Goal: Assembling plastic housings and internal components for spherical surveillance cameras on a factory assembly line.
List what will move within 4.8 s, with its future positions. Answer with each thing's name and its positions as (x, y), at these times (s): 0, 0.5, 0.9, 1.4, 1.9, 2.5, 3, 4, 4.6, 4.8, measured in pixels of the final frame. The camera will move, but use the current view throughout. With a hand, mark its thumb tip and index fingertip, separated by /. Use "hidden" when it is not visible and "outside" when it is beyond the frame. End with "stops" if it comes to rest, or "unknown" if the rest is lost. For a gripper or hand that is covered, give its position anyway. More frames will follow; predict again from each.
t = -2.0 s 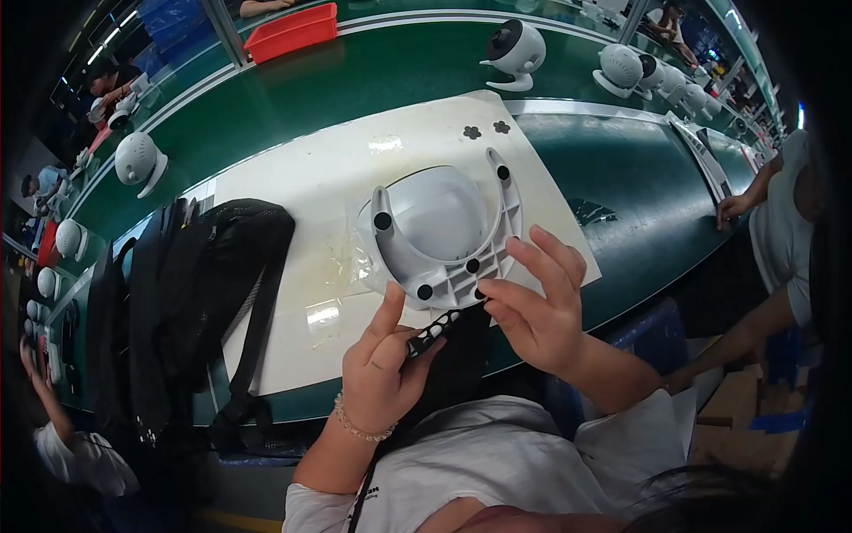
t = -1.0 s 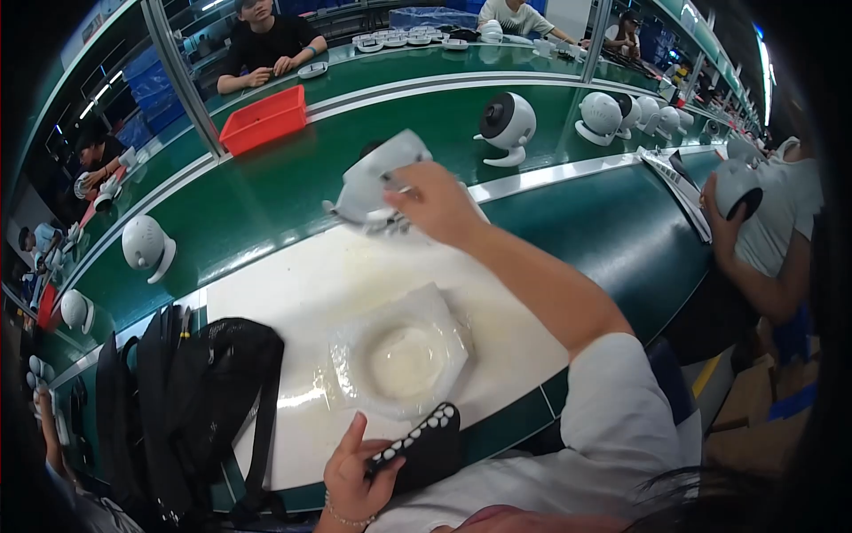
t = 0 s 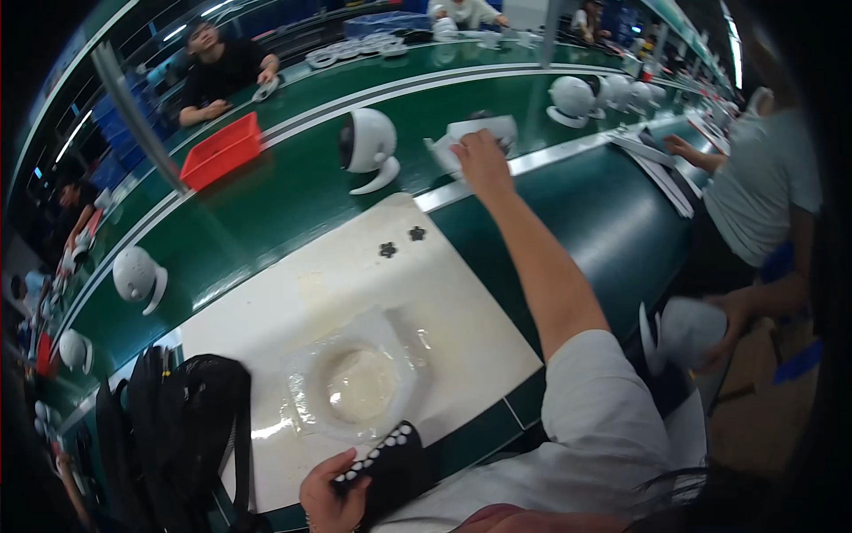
white spherical camera with stand: (477, 141) (355, 336) (335, 399) (333, 375) (333, 375) (333, 375) (333, 375) (342, 380) (318, 380) (328, 383)
black sheet of adhesive foot pads: (389, 466) (393, 466) (371, 491) (349, 488) (343, 496) (354, 492) (354, 478) (393, 451) (386, 455) (385, 464)
left hand: (362, 476)/(343, 458) (361, 472)/(350, 456) (344, 505)/(322, 490) (344, 487)/(327, 485) (342, 482)/(330, 483) (362, 483)/(344, 478) (361, 468)/(344, 464) (375, 463)/(371, 449) (376, 469)/(370, 448) (374, 475)/(370, 456)
right hand: (452, 148)/(462, 144) (404, 217)/(401, 246) (344, 337)/(346, 320) (375, 471)/(356, 453) (373, 475)/(350, 484) (379, 473)/(315, 436) (382, 447)/(335, 438) (365, 354)/(335, 327) (309, 432)/(252, 430) (330, 441)/(281, 439)

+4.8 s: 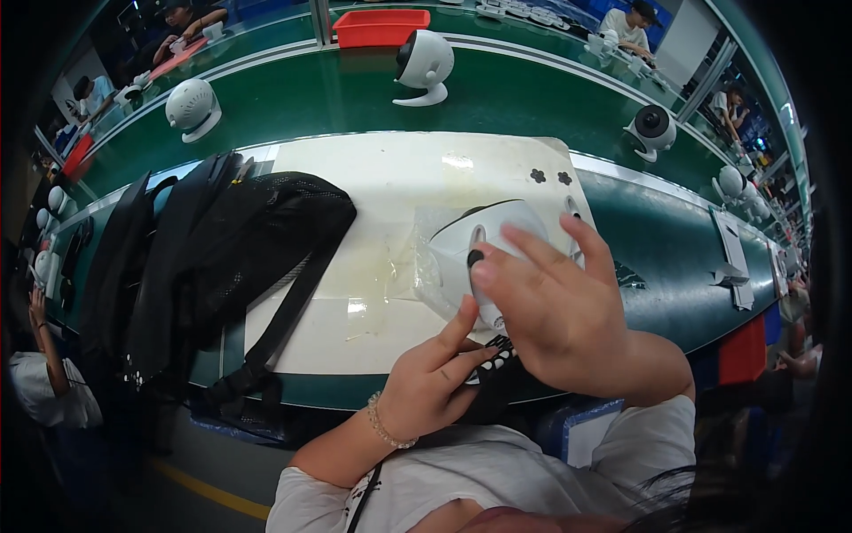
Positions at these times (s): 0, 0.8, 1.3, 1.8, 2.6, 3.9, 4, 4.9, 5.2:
white spherical camera with stand: (490, 256) (480, 261) (502, 249) (510, 246) (508, 245) (525, 246) stops
black sheet of adhesive foot pads: (495, 366) (474, 370) (506, 356) (510, 359) (515, 345) (504, 351) stops
left hand: (468, 379)/(490, 351) (454, 372)/(452, 354) (483, 357)/(486, 340) (492, 364)/(485, 349) (476, 369)/(482, 348) (502, 354)/(490, 343) (502, 355)/(491, 343) (498, 354)/(482, 344) (497, 354)/(482, 340)
right hand: (508, 304)/(489, 270) (520, 315)/(520, 307) (542, 322)/(549, 280) (534, 359)/(540, 352) (509, 404)/(519, 400) (549, 311)/(576, 269) (543, 309)/(561, 267) (565, 313)/(567, 309) (562, 324)/(562, 308)

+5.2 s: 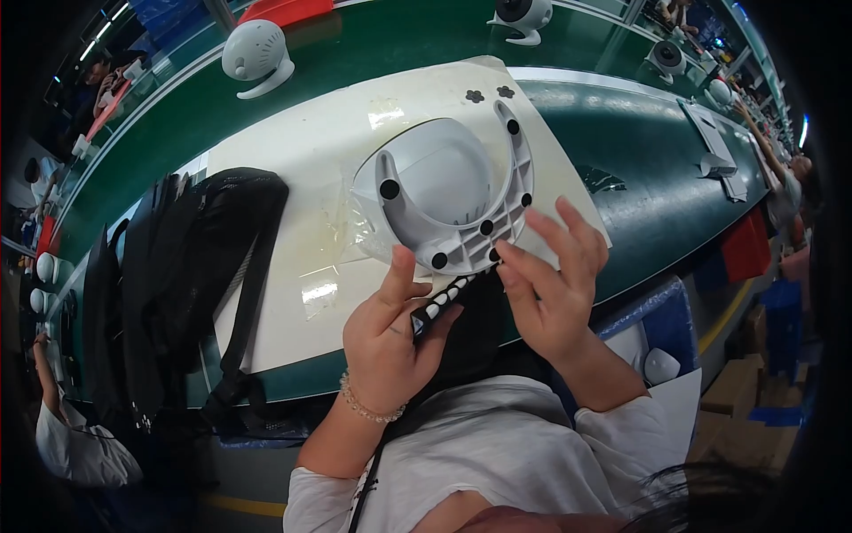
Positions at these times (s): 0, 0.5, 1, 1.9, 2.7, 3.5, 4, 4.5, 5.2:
white spherical camera with stand: (442, 189) (445, 187) (484, 1) (588, 9) stops
white spherical camera with stand: (523, 15) (523, 15) (523, 15) (609, 24) (424, 204) (408, 183) stops
white spherical camera with stand: (257, 56) (257, 56) (257, 56) (257, 56) (257, 56) (527, 84) (540, 85) stops
black sheet of adhesive foot pads: (457, 306) (459, 310) (439, 335) (431, 321) (439, 328) (415, 317) (426, 322) (441, 320) (445, 322)
left hand: (444, 311)/(421, 301) (441, 318)/(425, 307) (411, 342)/(385, 320) (420, 331)/(392, 320) (418, 334)/(404, 304) (404, 320)/(386, 298) (423, 333)/(408, 313) (431, 326)/(416, 320) (436, 325)/(427, 314)
right hand: (508, 268)/(503, 250) (508, 170)/(485, 154) (448, 55)/(457, 49) (625, 33)/(613, 37) (381, 64)/(387, 69) (509, 161)/(510, 135) (473, 315)/(483, 281) (488, 289)/(481, 270) (488, 301)/(501, 297)

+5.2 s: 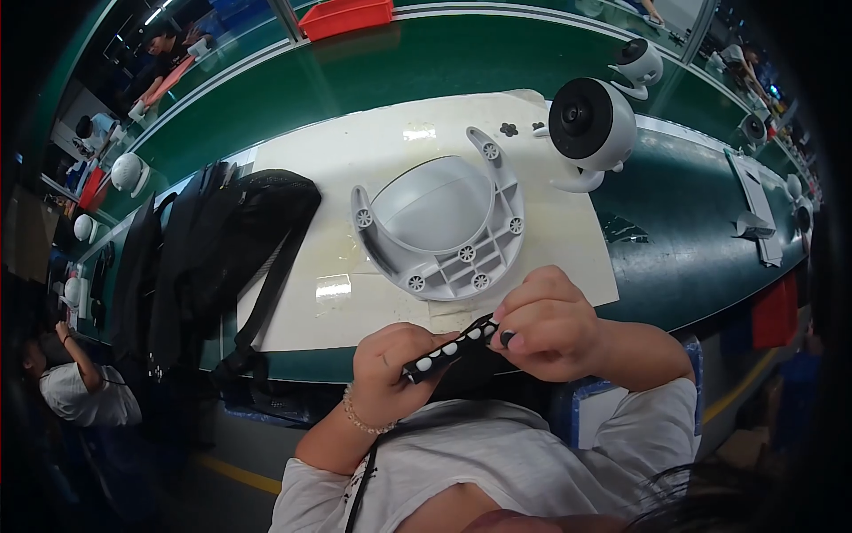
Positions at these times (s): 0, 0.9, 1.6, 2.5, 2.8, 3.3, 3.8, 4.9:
white spherical camera with stand: (438, 220) (438, 220) (440, 217) (452, 227) (404, 230) (396, 230) (421, 228) (442, 221)
black sheet of adhesive foot pads: (455, 357) (457, 344) (460, 346) (463, 336) (463, 337) (450, 341) (453, 337) (433, 338)
left hand: (448, 357)/(441, 345) (450, 357)/(439, 344) (429, 352)/(441, 337) (428, 345)/(443, 323) (433, 349)/(445, 322) (430, 356)/(444, 327) (428, 349)/(438, 322) (425, 341)/(419, 324)
right hand: (500, 345)/(511, 345) (494, 402)/(492, 386) (512, 165)/(510, 80) (523, 173)/(569, 64) (411, 238)/(385, 145) (418, 254)/(368, 228) (442, 291)/(454, 285) (434, 346)/(424, 340)

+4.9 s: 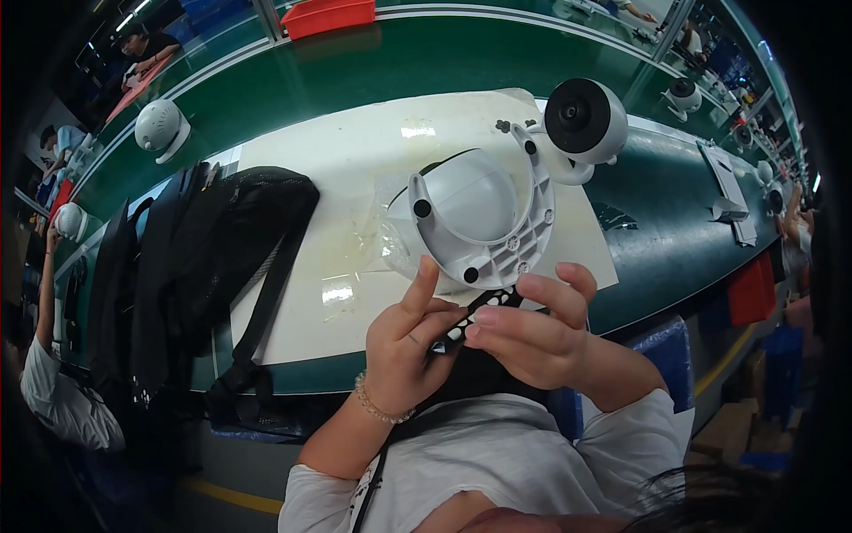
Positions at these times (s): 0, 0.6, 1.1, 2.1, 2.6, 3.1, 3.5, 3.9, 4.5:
white spherical camera with stand: (473, 211) (472, 210) (467, 211) (468, 210) (468, 211) (468, 209) (471, 209) (471, 210) (448, 130)
black sheet of adhesive foot pads: (473, 326) (469, 326) (468, 329) (478, 323) (476, 323) (473, 319) (471, 322) (474, 324) (401, 330)
left hand: (456, 334)/(454, 316) (464, 334)/(448, 314) (454, 336)/(446, 318) (463, 327)/(448, 314) (462, 326)/(445, 314) (458, 321)/(438, 310) (462, 320)/(440, 313) (465, 322)/(444, 313) (389, 338)/(372, 336)
right hand: (479, 333)/(474, 326) (491, 357)/(505, 361) (482, 364)/(500, 375) (537, 287)/(534, 258) (557, 222)/(577, 164) (561, 250)/(574, 201) (531, 271)/(531, 266) (519, 278)/(530, 252) (472, 105)/(469, 113)

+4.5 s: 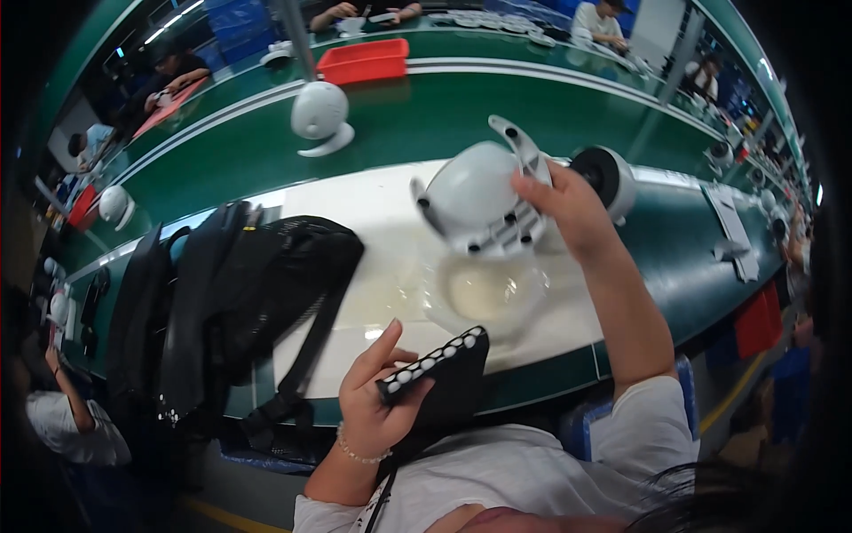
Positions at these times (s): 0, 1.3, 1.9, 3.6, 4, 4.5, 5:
white spherical camera with stand: (482, 193) (580, 119) stops
white spherical camera with stand: (321, 116) (465, 188) (498, 275) (498, 275) (504, 277) (495, 282) (480, 276)
black sheet of adhesive foot pads: (439, 373) (386, 390) (456, 407) (488, 383) (502, 384) (503, 377) (503, 376)
left hand: (428, 380)/(413, 377) (374, 395)/(367, 373) (457, 406)/(442, 386) (468, 385)/(471, 369) (468, 395)/(487, 375) (465, 392)/(487, 367) (473, 393)/(491, 367)
right hand: (508, 179)/(504, 183) (520, 144)/(507, 163) (491, 408)/(498, 379) (569, 237)/(598, 166) (573, 243)/(580, 181) (543, 263)/(564, 205) (498, 276)/(487, 237)

